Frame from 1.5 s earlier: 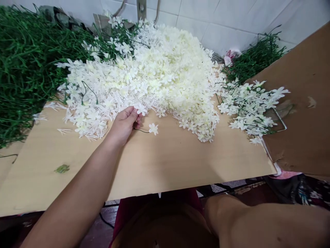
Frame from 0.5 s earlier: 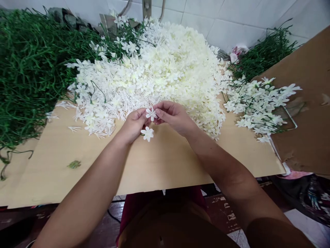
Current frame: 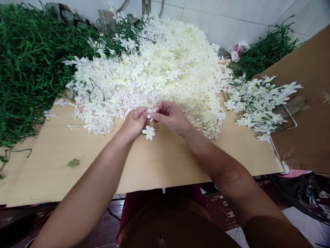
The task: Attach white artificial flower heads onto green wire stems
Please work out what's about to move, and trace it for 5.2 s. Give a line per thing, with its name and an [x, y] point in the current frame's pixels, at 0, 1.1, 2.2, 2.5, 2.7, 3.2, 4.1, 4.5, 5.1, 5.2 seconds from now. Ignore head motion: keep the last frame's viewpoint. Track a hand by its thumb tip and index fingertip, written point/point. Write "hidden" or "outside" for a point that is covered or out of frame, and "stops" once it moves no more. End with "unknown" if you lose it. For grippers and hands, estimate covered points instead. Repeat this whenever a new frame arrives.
green stem with two white flowers: [150, 123] [272, 88] hidden hidden hidden hidden hidden hidden hidden hidden
left hand: [157, 111]/[147, 120] [158, 118]/[160, 123] [157, 110]/[155, 105] [159, 110]/[150, 111] [159, 110]/[149, 110] [140, 96]/[141, 89] [155, 105]/[150, 101] [154, 108]/[151, 103] stops
right hand: [147, 117]/[156, 114] [240, 82]/[226, 90] [157, 114]/[161, 117] [151, 117]/[155, 114] [152, 116]/[152, 115] [156, 107]/[157, 111] [152, 107]/[157, 105] [152, 106]/[158, 106] [152, 105]/[158, 101] [155, 106]/[158, 102]

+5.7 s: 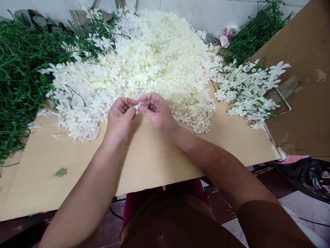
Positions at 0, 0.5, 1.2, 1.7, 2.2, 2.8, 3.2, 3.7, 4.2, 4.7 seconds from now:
green forked wire stem: [74, 92] [74, 92] [74, 92] hidden hidden [132, 122] [133, 124] [132, 125] [129, 126] [132, 128]
white flower head: [138, 107] [137, 106] [138, 108] [141, 109] [142, 108] [140, 111] [141, 112] [137, 113] [136, 114] [136, 116]
left hand: [136, 108]/[133, 104] [136, 106]/[135, 104] [140, 107]/[135, 109] [81, 98]/[86, 96] unknown
right hand: [134, 107]/[138, 102] [132, 103]/[141, 104] [131, 109]/[142, 109] [133, 110]/[142, 110] [132, 109]/[142, 108] [139, 111]/[144, 112] [137, 115]/[142, 115] [129, 117]/[140, 114] [130, 118]/[139, 115] [130, 122]/[139, 116]

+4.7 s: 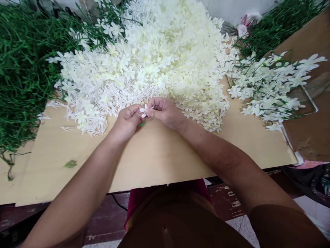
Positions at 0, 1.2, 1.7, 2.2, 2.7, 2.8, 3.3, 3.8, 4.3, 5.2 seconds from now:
green forked wire stem: [142, 123] [137, 121] [141, 123] [138, 126] [134, 131] stops
white flower head: [145, 111] [146, 109] [144, 112] [150, 121] [153, 123] stops
white flower head: hidden hidden hidden hidden hidden hidden [109, 100] [98, 90] [133, 101] [131, 100]
left hand: [151, 112]/[141, 120] [149, 111]/[140, 120] [151, 114]/[140, 121] [140, 107]/[135, 118] [107, 98]/[108, 96] [108, 100]/[108, 96] [110, 102]/[109, 98] [99, 91]/[99, 92] [137, 101]/[133, 96] [134, 96]/[130, 97]
right hand: [140, 116]/[148, 111] [144, 111]/[149, 109] [136, 115]/[148, 111] [150, 126]/[155, 119] [140, 101]/[135, 98] [140, 99]/[135, 99] [151, 98]/[149, 102] [152, 107]/[151, 107] [149, 100]/[148, 95] [142, 97]/[149, 97]

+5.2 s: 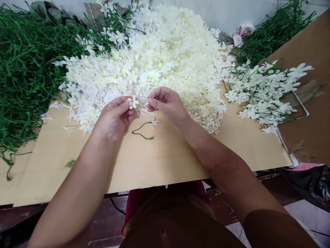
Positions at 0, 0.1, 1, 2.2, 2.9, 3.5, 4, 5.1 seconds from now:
green forked wire stem: [135, 132] [135, 132] [135, 132] [135, 132] [135, 132] [135, 132] [135, 132] [141, 114]
white flower head: [155, 123] [155, 123] [155, 123] [155, 123] [155, 123] [155, 123] [155, 123] [143, 126]
white flower head: [134, 103] [137, 105] [141, 106] [141, 108] [141, 109] [141, 108] [152, 100] [150, 107]
left hand: [136, 98]/[132, 100] [140, 101]/[136, 102] [143, 108]/[135, 105] [147, 107]/[139, 105] [145, 109]/[138, 106] [147, 112]/[140, 105] [149, 118]/[142, 116] [149, 113]/[141, 113]
right hand: [144, 99]/[151, 100] [142, 99]/[149, 100] [135, 103]/[144, 107] [141, 104]/[143, 108] [143, 103]/[143, 107] [139, 108]/[144, 106] [143, 100]/[151, 102] [147, 108]/[152, 108]

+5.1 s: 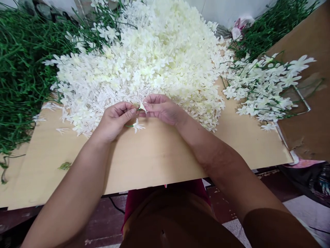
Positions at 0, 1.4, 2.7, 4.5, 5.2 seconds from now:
green forked wire stem: [135, 114] [135, 122] [131, 121] hidden hidden
white flower head: [137, 126] [143, 123] [140, 120] hidden hidden
white flower head: [143, 106] [140, 111] [136, 109] hidden hidden
left hand: [143, 112]/[135, 112] [140, 112]/[133, 115] [141, 110]/[133, 117] [143, 107]/[141, 117] unknown
right hand: [140, 107]/[145, 107] [131, 116]/[143, 112] [135, 116]/[141, 110] [159, 75]/[154, 77] [62, 97]/[64, 105]

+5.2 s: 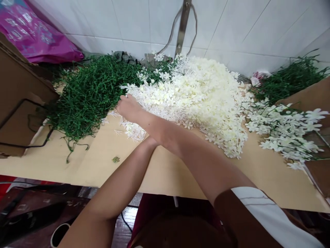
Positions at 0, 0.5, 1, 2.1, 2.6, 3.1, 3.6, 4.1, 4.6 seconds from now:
green forked wire stem: hidden [162, 107] [173, 118] [174, 145] [166, 153] [167, 152] [169, 153] [169, 150] [169, 150]
green forked wire stem: hidden [159, 99] [176, 126] [179, 124] [206, 90] [215, 103] stops
white flower head: hidden hidden hidden hidden hidden hidden [203, 119] [185, 129] [187, 129]
right hand: [125, 109]/[122, 114] [171, 113]/[162, 112] [181, 128]/[175, 128] [194, 123]/[187, 124] [218, 100]/[212, 97] [180, 130]/[176, 133] [203, 121]/[198, 119] [189, 131]/[187, 128] [186, 130]/[186, 131]

